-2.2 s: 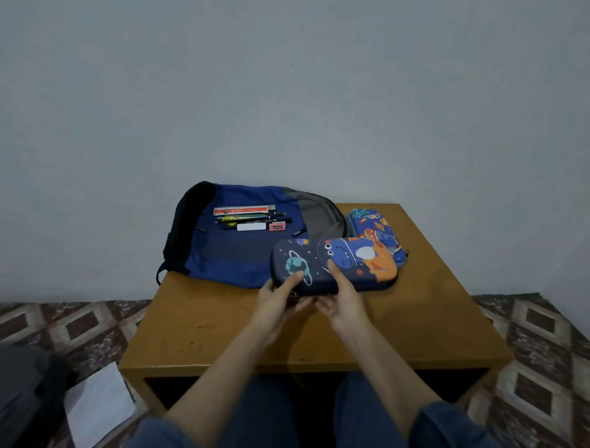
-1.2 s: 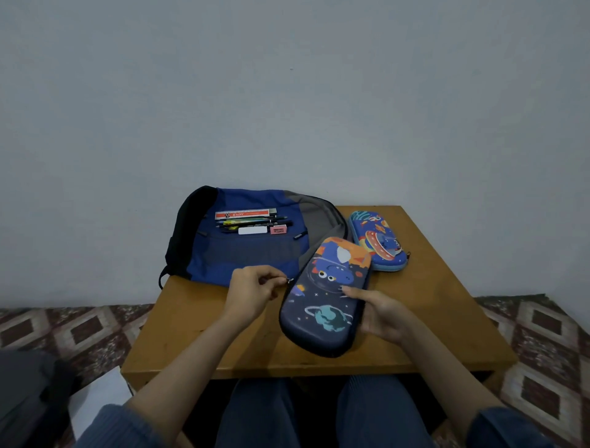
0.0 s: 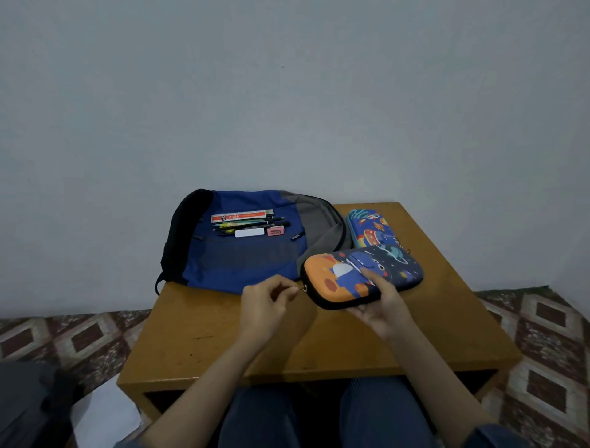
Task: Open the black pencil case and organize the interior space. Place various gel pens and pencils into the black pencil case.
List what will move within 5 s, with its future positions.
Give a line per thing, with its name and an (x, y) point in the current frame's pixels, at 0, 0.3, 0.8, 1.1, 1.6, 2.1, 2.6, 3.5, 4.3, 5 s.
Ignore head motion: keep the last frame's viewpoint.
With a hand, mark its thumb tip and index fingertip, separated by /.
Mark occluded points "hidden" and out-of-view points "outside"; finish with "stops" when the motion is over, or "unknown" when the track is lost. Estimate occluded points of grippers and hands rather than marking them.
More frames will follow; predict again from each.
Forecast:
black dinosaur-print pencil case: (361, 275) (352, 276) (336, 278) (326, 289) (321, 317) (322, 333) (320, 314) (326, 318) stops
ruler in red and white sleeve: (242, 216) (242, 216) (242, 216) (242, 216) (242, 216) (242, 216) (242, 216) (242, 216) (270, 229) (242, 243)
pink eraser: (276, 230) (276, 230) (276, 230) (276, 230) (276, 230) (276, 230) (276, 230) (276, 230) (276, 230) (277, 247)
long white eraser: (250, 232) (250, 232) (250, 232) (250, 232) (250, 232) (250, 232) (250, 232) (250, 232) (250, 232) (242, 260)
black marker: (267, 224) (267, 224) (267, 224) (267, 224) (267, 224) (267, 224) (267, 224) (267, 224) (277, 224) (282, 239)
left hand: (295, 287)/(297, 288) (286, 273)/(289, 276) (354, 307)/(308, 251) (342, 320)/(304, 274) (274, 322)/(264, 299) (261, 326)/(254, 301) (266, 310)/(251, 280) (260, 226)/(254, 221) (281, 233)/(272, 226) (264, 261)/(269, 230)
right hand: (354, 271)/(351, 272) (353, 280)/(341, 271) (332, 268)/(330, 263) (330, 271)/(323, 273) (354, 308)/(346, 308) (352, 318)/(358, 284) (352, 293)/(359, 261) (298, 239)/(297, 222) (293, 240)/(294, 224) (293, 238)/(298, 222)

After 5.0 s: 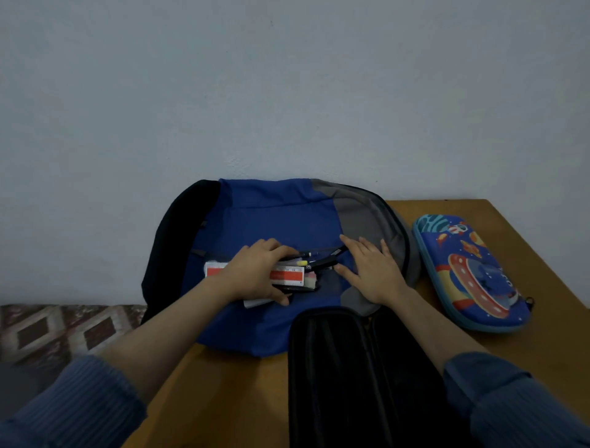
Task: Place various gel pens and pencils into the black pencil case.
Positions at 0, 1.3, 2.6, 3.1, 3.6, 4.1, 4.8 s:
dark blue pencil: (313, 252) (276, 251) (268, 363) (308, 397) (341, 406) outside hidden
ruler in red and white sleeve: (258, 273) (263, 303) stops
black marker: (318, 264) (303, 273) stops
left hand: (291, 299)/(299, 246) (252, 254)/(254, 250) (253, 317)/(250, 313) (284, 352)/(283, 352) (336, 373)/(338, 400) (354, 416)/(357, 417) (261, 311)/(265, 309)
right hand: (334, 261)/(341, 232) (335, 263)/(341, 236) (332, 408)/(363, 421) (349, 395)/(361, 425) (350, 392)/(362, 422) (383, 398)/(372, 344) (378, 373)/(369, 325)

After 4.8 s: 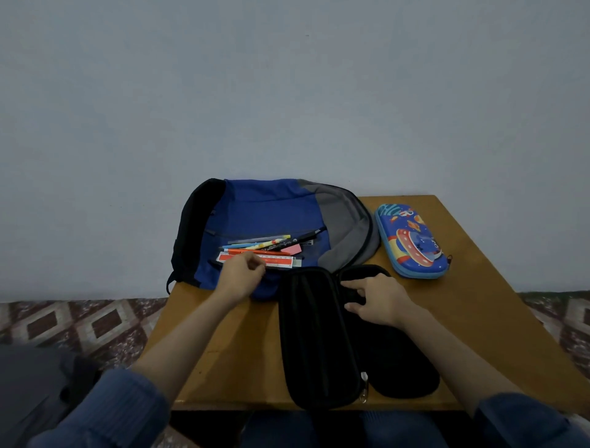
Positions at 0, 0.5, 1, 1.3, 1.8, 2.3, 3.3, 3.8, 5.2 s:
light blue pen: (244, 246) (244, 246) (263, 240) (245, 210) (279, 276) (281, 280) (304, 315) (324, 348) (336, 344)
left hand: (261, 264)/(264, 264) (245, 239)/(246, 239) (244, 239)/(246, 236) (232, 223)/(229, 222) (287, 286)/(285, 278) (279, 285)/(291, 279) (310, 324)/(293, 280) (312, 309)/(310, 317) (246, 245)/(243, 249)
right hand: (342, 301)/(338, 274) (341, 294)/(339, 275) (342, 294)/(344, 281) (342, 295)/(345, 281) (343, 295)/(346, 282) (343, 294)/(348, 282) (343, 295)/(349, 281) (344, 295)/(350, 281) (343, 293)/(349, 286)

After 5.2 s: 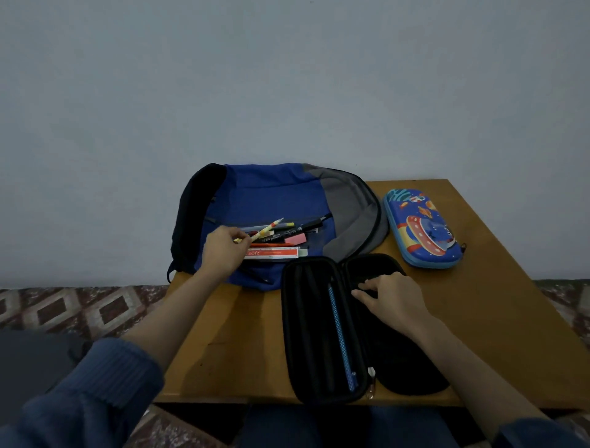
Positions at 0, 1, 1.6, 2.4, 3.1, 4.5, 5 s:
yellow patterned mechanical pencil: (261, 232) (249, 199) (287, 282) (313, 314) (329, 340) stops
black gel pen: (251, 274) (251, 274) (251, 274) (251, 274) (251, 274) (220, 269) (240, 250)
left hand: (248, 234)/(245, 238) (249, 201)/(246, 197) (283, 278)/(265, 241) (314, 311)/(299, 280) (326, 321)/(313, 304) (239, 295)/(225, 270) (239, 296)/(225, 271)
right hand: (350, 284)/(356, 276) (348, 280)/(354, 274) (350, 279)/(358, 278) (351, 280)/(359, 276) (351, 282)/(358, 277) (238, 262)/(245, 251) (256, 247)/(259, 245)

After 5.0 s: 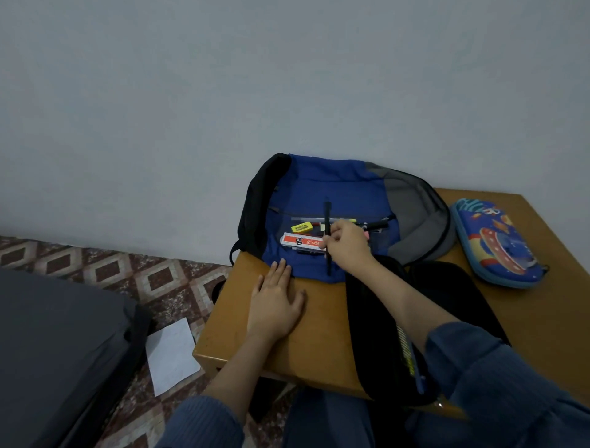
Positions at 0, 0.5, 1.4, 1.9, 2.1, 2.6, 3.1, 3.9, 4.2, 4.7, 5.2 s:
black dinosaur-print pencil case: (424, 328) (424, 328) (420, 335) (420, 339) (421, 339) (424, 340) (422, 339) stops
black gel pen: (328, 238) (427, 266) (437, 275) (433, 302) (434, 312) (432, 319) hidden hidden hidden (441, 329) (441, 329)
dark pen with gray cap: (309, 250) (309, 250) (309, 250) (309, 250) (309, 250) (309, 250) (309, 250) (320, 255) (345, 214) (458, 240) (456, 276)
left hand: (302, 283)/(288, 257) (348, 281)/(338, 252) (359, 315)/(342, 268) (356, 310)/(345, 271) (355, 310)/(346, 271) (356, 306)/(348, 274) (306, 287)/(297, 262) (305, 287)/(296, 261) (305, 287)/(296, 261) (313, 283)/(309, 275) (361, 312)/(354, 275)
right hand: (323, 238)/(326, 236) (409, 258)/(423, 214) (425, 262)/(424, 230) (422, 287)/(418, 257) (422, 294)/(417, 267) (424, 303)/(418, 278) (372, 257)/(367, 254) (331, 255)/(324, 249) (342, 222)/(344, 206) (455, 257)/(472, 200) (463, 262)/(473, 228)

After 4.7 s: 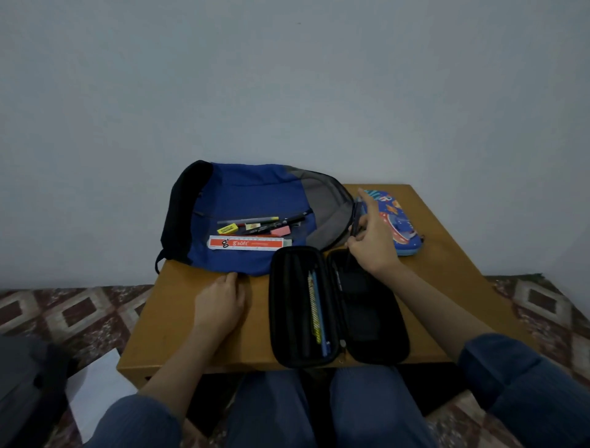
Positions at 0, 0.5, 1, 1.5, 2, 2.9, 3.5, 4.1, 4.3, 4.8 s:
dark pen with gray cap: (356, 222) (362, 253) (351, 257) (347, 292) (348, 298) (352, 310) hidden hidden hidden hidden
clear pen with yellow end: (248, 220) (248, 220) (248, 220) (248, 220) (248, 220) (248, 220) (248, 220) (254, 202) (254, 205) (253, 210)
left hand: (241, 277)/(237, 271) (285, 295)/(277, 264) (280, 296)/(274, 264) (280, 295)/(275, 263) (281, 296)/(276, 265) (238, 270)/(228, 251) stops
right hand: (352, 235)/(358, 188) (362, 239)/(366, 211) (351, 248)/(350, 221) (347, 274)/(335, 257) (346, 277)/(341, 266) (300, 237)/(299, 237) (248, 234)/(248, 230) (259, 218)/(260, 195) (260, 210)/(262, 190) (263, 211)/(264, 208)

